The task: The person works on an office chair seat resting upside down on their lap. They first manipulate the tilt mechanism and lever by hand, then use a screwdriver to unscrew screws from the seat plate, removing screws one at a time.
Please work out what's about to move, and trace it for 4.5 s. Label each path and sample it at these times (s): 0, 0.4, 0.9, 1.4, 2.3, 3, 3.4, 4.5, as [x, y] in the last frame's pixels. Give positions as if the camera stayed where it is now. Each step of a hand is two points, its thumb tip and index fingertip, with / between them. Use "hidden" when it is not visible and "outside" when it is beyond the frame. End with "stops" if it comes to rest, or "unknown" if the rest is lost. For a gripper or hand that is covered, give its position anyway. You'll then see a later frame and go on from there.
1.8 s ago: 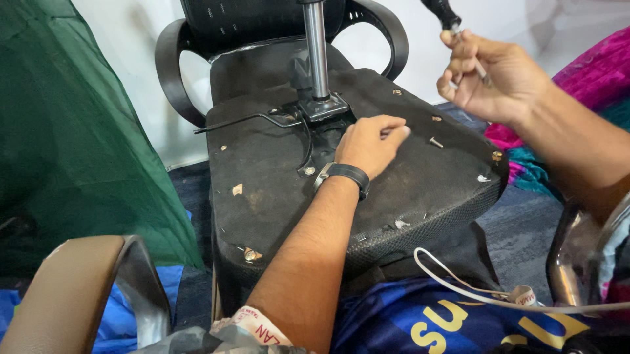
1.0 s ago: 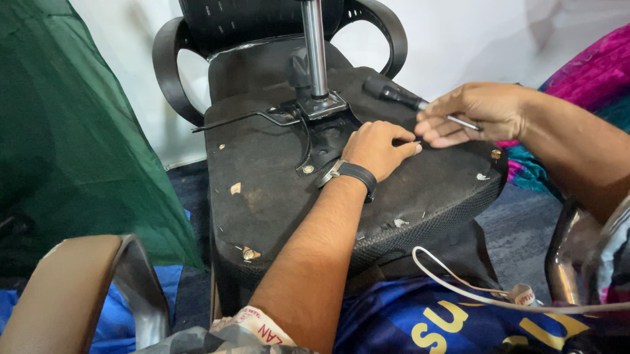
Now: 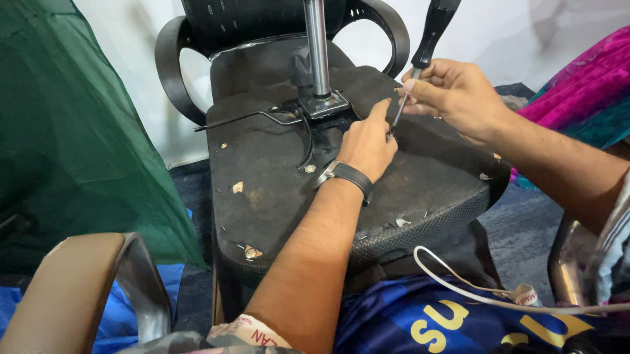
black-handled screwdriver: [421, 57] [418, 57] [414, 57] [412, 53] [409, 53] [393, 55] [410, 53] [394, 58]
left hand: [391, 138]/[386, 99] [395, 139]/[380, 101] [393, 138]/[386, 104] [391, 132]/[391, 115] [398, 123]/[393, 123] [394, 120]/[391, 120] [397, 121]/[393, 120] [396, 119]/[391, 125]
right hand: [409, 84]/[403, 85] [408, 92]/[405, 94] [406, 95]/[398, 88] [401, 99]/[394, 95] [394, 100]/[397, 101] [397, 98]/[384, 94] [395, 98]/[391, 96] [399, 105]/[385, 104]

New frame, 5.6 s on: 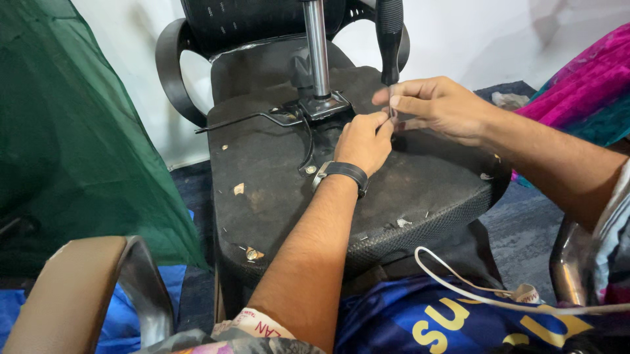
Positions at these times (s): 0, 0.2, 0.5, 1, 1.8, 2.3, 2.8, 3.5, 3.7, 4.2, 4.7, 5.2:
black-handled screwdriver: [390, 59] [397, 58] [400, 57] [390, 60] [392, 61] [388, 62] [388, 62] [451, 30] [455, 56] [435, 91] [453, 127] [490, 56]
black office chair seat with tilt mechanism: [345, 161] [345, 161] [345, 161] [345, 161] [345, 161] [345, 161] [345, 161] [345, 161] [345, 161] [342, 161] [319, 162] [314, 162]
left hand: [395, 118]/[393, 119] [397, 121]/[391, 126] [396, 118]/[393, 121] [395, 119]/[391, 122] [396, 118]/[393, 122] [395, 120]/[390, 123] [394, 121]/[390, 126] [387, 114]/[385, 108] [383, 117]/[378, 110] [351, 125]/[302, 100] [337, 115]/[292, 94] [363, 150]/[340, 142]
right hand: [395, 102]/[380, 103] [391, 103]/[387, 105] [399, 104]/[384, 105] [391, 106]/[382, 110] [396, 104]/[381, 107] [391, 109]/[385, 109] [392, 104]/[383, 106] [453, 50]/[446, 58] [442, 83]/[455, 87] [418, 112]/[433, 130] [419, 145]/[436, 162] [468, 77]/[451, 92]

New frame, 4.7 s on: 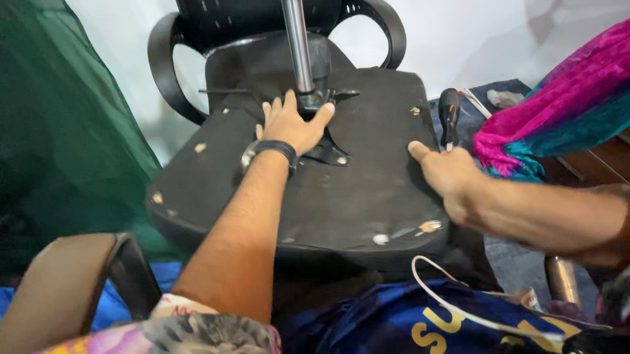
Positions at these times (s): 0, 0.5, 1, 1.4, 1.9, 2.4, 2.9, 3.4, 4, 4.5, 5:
black-handled screwdriver: [449, 123] [487, 51] [437, 101] [430, 109] [408, 106] [389, 107] [390, 101] [381, 108] [367, 108] [368, 122] [360, 110]
black office chair seat with tilt mechanism: [315, 159] [310, 159] [302, 160] [296, 154] [285, 153] [279, 155] [278, 154] [279, 153] [279, 156] stops
left hand: [333, 111]/[288, 90] [359, 147]/[336, 139] [426, 251]/[393, 202] [380, 240]/[350, 184] [348, 227]/[324, 183] [360, 211]/[359, 200] [359, 204]/[357, 201] [366, 209]/[356, 202] [371, 207]/[349, 203] [373, 203]/[363, 193] [370, 196]/[359, 197]
right hand: [415, 142]/[433, 159] [464, 73]/[447, 88] [410, 151]/[399, 161] [390, 146]/[375, 155] [372, 162]/[359, 172] [361, 173]/[352, 183] [363, 163]/[352, 164] [368, 171]/[364, 165] [362, 170]/[361, 170] [365, 180]/[358, 174] [366, 173]/[353, 170]

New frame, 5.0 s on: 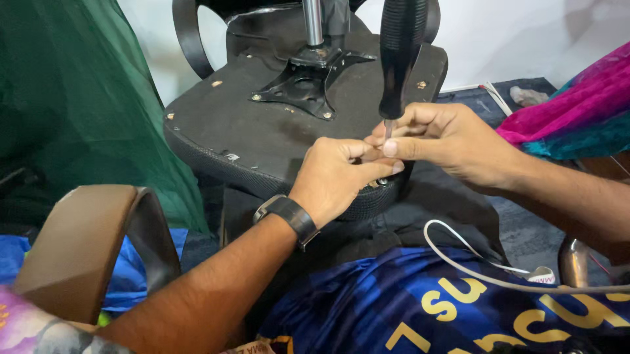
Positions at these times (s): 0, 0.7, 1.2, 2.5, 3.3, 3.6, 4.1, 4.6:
black-handled screwdriver: [396, 77] [414, 76] [422, 78] [390, 73] [401, 72] [384, 74] [432, 67] [395, 79]
left hand: [396, 168]/[382, 170] [394, 161]/[393, 155] [390, 175]/[385, 163] [390, 184]/[386, 172] [397, 169]/[386, 169] [395, 170]/[386, 172] [397, 167]/[388, 165] [386, 179]/[381, 166]
right hand: [394, 144]/[380, 141] [394, 136]/[378, 131] [399, 138]/[376, 126] [392, 140]/[378, 141] [385, 141]/[381, 138] [382, 140]/[383, 147] [401, 131]/[394, 128] [391, 144]/[380, 136]

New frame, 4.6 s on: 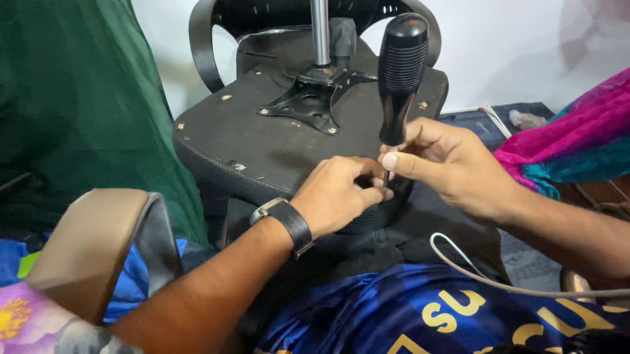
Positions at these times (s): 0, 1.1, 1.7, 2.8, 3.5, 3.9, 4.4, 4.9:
black-handled screwdriver: [398, 100] [417, 97] [395, 87] [392, 91] [432, 90] [419, 83] [400, 89] [408, 92]
left hand: [387, 194]/[382, 182] [400, 191]/[391, 184] [396, 191]/[383, 185] [392, 196]/[387, 192] [399, 193]/[382, 189] [393, 190]/[387, 186] [396, 194]/[395, 185] [400, 193]/[382, 189]
right hand: [393, 160]/[382, 153] [395, 157]/[392, 158] [398, 148]/[388, 152] [391, 156]/[383, 157] [399, 150]/[391, 145] [400, 137]/[392, 141] [397, 151]/[380, 158] [395, 153]/[390, 148]

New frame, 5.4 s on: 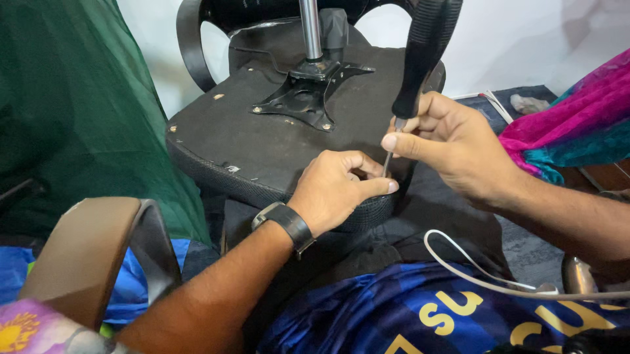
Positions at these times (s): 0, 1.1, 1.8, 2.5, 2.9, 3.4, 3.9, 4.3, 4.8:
black-handled screwdriver: [413, 79] [412, 80] [405, 82] [396, 81] [395, 78] [406, 82] [417, 79] [396, 82] [405, 89]
right hand: [396, 141]/[397, 132] [400, 140]/[393, 145] [397, 139]/[386, 140] [394, 141]/[378, 143] [397, 140]/[388, 140] [394, 147]/[384, 140] [400, 138]/[393, 119] [398, 138]/[382, 138] [399, 137]/[386, 144]

